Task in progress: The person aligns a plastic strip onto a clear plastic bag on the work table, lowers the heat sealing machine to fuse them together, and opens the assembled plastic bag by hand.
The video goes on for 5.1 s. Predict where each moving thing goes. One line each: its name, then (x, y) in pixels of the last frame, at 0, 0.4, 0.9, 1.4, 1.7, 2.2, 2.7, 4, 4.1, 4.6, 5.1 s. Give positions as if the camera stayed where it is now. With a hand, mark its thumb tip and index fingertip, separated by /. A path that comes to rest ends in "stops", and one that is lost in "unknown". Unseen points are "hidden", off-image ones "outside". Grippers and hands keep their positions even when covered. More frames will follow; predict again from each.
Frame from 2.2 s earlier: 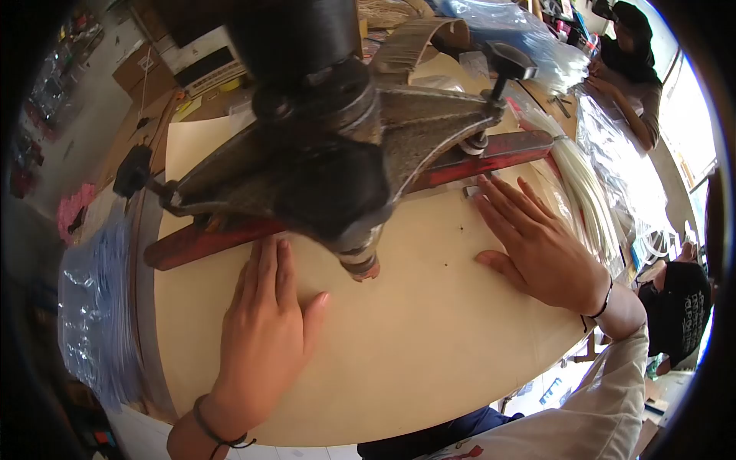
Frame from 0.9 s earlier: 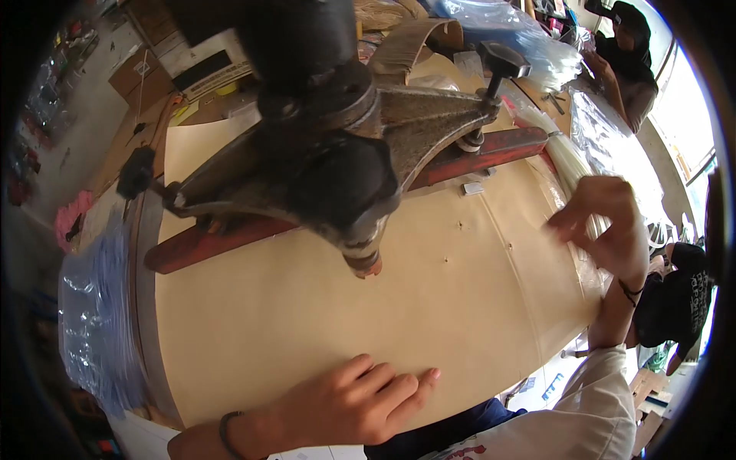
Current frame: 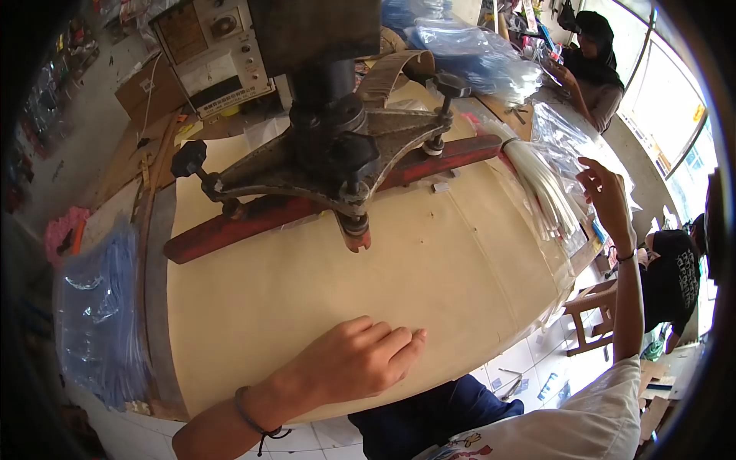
translucent plastic strip: hidden (555, 161) (586, 114) (484, 345) (417, 316) (402, 290) (386, 288) (385, 270) (386, 270) (386, 271) (389, 256)
left hand: (402, 346)/(415, 337) (401, 346)/(415, 336) (400, 351)/(424, 335) (444, 379)/(450, 339) (379, 345)/(385, 332) (337, 324)/(344, 312) (309, 300)/(321, 283) (314, 248)/(319, 236) (314, 248)/(320, 235) (312, 249)/(318, 235) (311, 258)/(311, 223)
right hand: (584, 174)/(580, 162) (577, 189)/(573, 172) (620, 162)/(620, 157) (507, 311)/(508, 303) (469, 299)/(459, 300) (468, 266)/(453, 273) (454, 251)/(442, 244) (442, 246)/(419, 236) (441, 246)/(419, 237) (445, 243)/(421, 231) (438, 219)/(424, 213)

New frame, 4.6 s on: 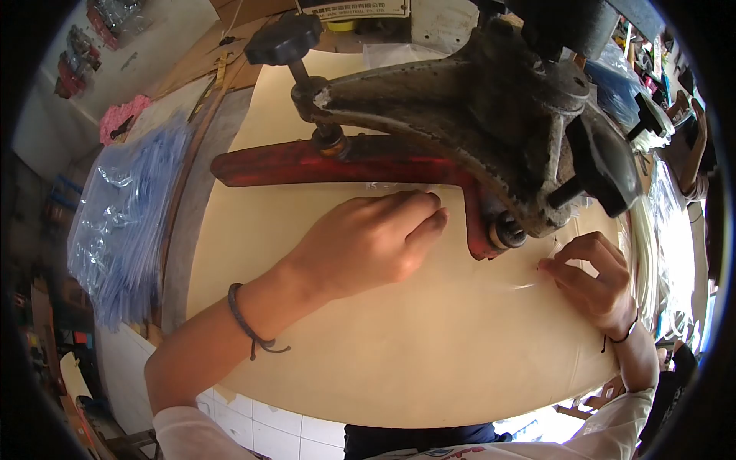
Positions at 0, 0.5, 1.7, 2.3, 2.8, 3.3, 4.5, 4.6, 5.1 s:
translucent plastic strip: (489, 287) (499, 270) (508, 248) (503, 249) (512, 251) stops
translucent plastic strip: hidden hidden hidden hidden hidden (652, 282) (475, 390) (463, 370) (506, 333)
left hand: (416, 227)/(432, 213) (408, 236)/(424, 193) (404, 242)/(424, 190) (394, 250)/(422, 192) (396, 414)/(441, 383) (405, 399)/(397, 378) (509, 444)/(485, 436) (492, 398)/(470, 420) (442, 341)/(467, 316)
right hand: (557, 280)/(547, 259) (561, 249)/(557, 239) (559, 235)/(556, 218) (559, 243)/(555, 222) (638, 328)/(639, 317) (649, 320)/(657, 308) (549, 378)/(548, 369) (534, 354)/(536, 345) (561, 338)/(584, 325)

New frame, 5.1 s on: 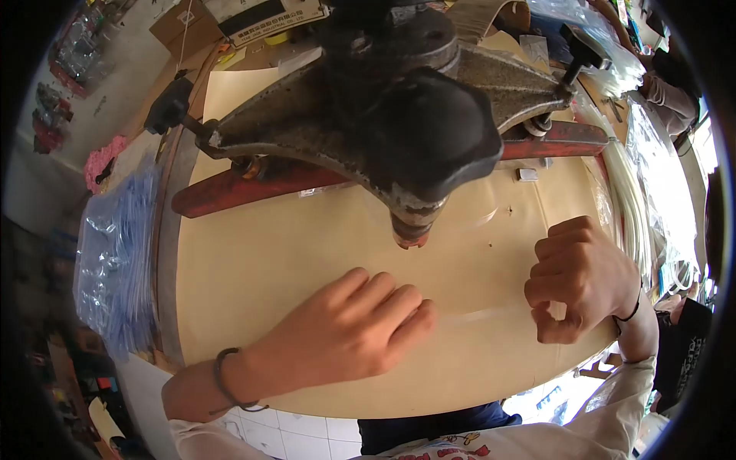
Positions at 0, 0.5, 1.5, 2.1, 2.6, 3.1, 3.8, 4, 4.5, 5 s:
clear plastic bag: (343, 187) (343, 187) (343, 187) (343, 187) (439, 178) (440, 171) (437, 167) (440, 170) (373, 225) (296, 364)
translucent plastic strip: (458, 231) (458, 231) (458, 231) (458, 231) (445, 228) (435, 226) (434, 221) (435, 218) (397, 235) (389, 358)
translucent plastic strip: (471, 315) (476, 327) (475, 317) (477, 318) (404, 320) stops
left hand: (397, 331)/(415, 304) (446, 392)/(461, 296) (444, 391)/(459, 295) (440, 377)/(455, 318) (323, 216)/(343, 186) (329, 198)/(349, 170) (333, 195)/(350, 171) (333, 198)/(338, 186) (296, 254)/(287, 261) (292, 414)/(294, 424)
right hand: (531, 315)/(556, 299) (494, 328)/(505, 300) (494, 318)/(508, 299) (500, 317)/(512, 298) (532, 191)/(524, 172) (519, 184)/(507, 161) (514, 182)/(501, 164) (513, 174)/(508, 161) (479, 208)/(474, 197) (451, 303)/(459, 295)

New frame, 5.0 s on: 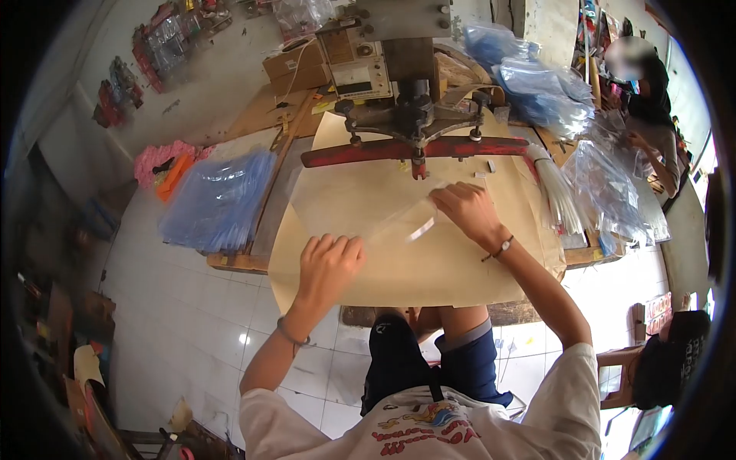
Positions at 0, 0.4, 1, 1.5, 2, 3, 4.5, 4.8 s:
clear plastic bag: (368, 207) (333, 213) (306, 270) (349, 305) (344, 333) (436, 335) stops
translucent plastic strip: (405, 239) (353, 239) (424, 271) (427, 339) (410, 364) (449, 297) (433, 325) (433, 334)
left hand: (351, 247)/(353, 248) (282, 233)/(270, 221) (391, 349)/(372, 311) (362, 361)/(353, 327) (337, 428)/(245, 348) (341, 307)/(322, 255) (361, 286)/(357, 271) (362, 289)/(364, 275)
right hand: (433, 200)/(436, 198) (392, 209)/(380, 197) (415, 316)/(403, 307) (437, 252)/(440, 215) (431, 290)/(430, 251) (553, 253)/(546, 234) (512, 267)/(523, 241) (510, 280)/(509, 258)

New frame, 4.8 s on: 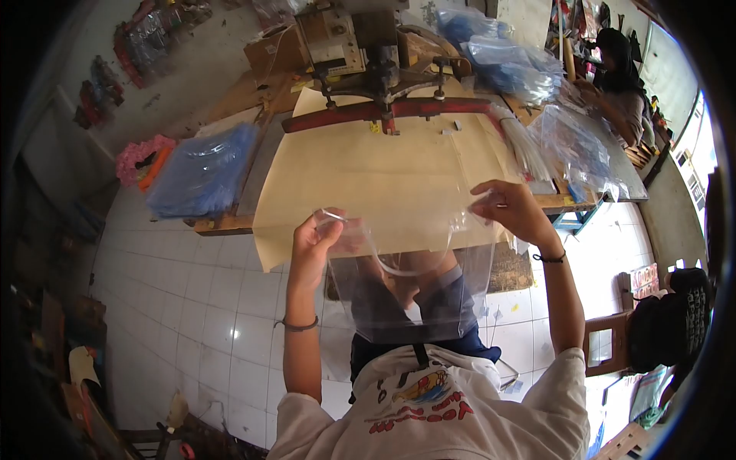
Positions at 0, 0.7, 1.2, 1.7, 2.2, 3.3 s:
clear plastic bag: (408, 262) (303, 159) (335, 202) (339, 210) (326, 204) (391, 131)
translucent plastic strip: (411, 273) (345, 175) (374, 240) (388, 251) (379, 228) hidden
left hand: (338, 222)/(340, 212) (215, 281)/(209, 277) (328, 301)/(328, 282) (345, 281)/(347, 268) (333, 261)/(327, 246) (346, 136)/(334, 130)
right hand: (477, 210)/(475, 193) (434, 140)/(420, 128) (422, 210)/(416, 198) (411, 198)/(420, 174) (398, 159)/(399, 155) (444, 124)/(442, 125)

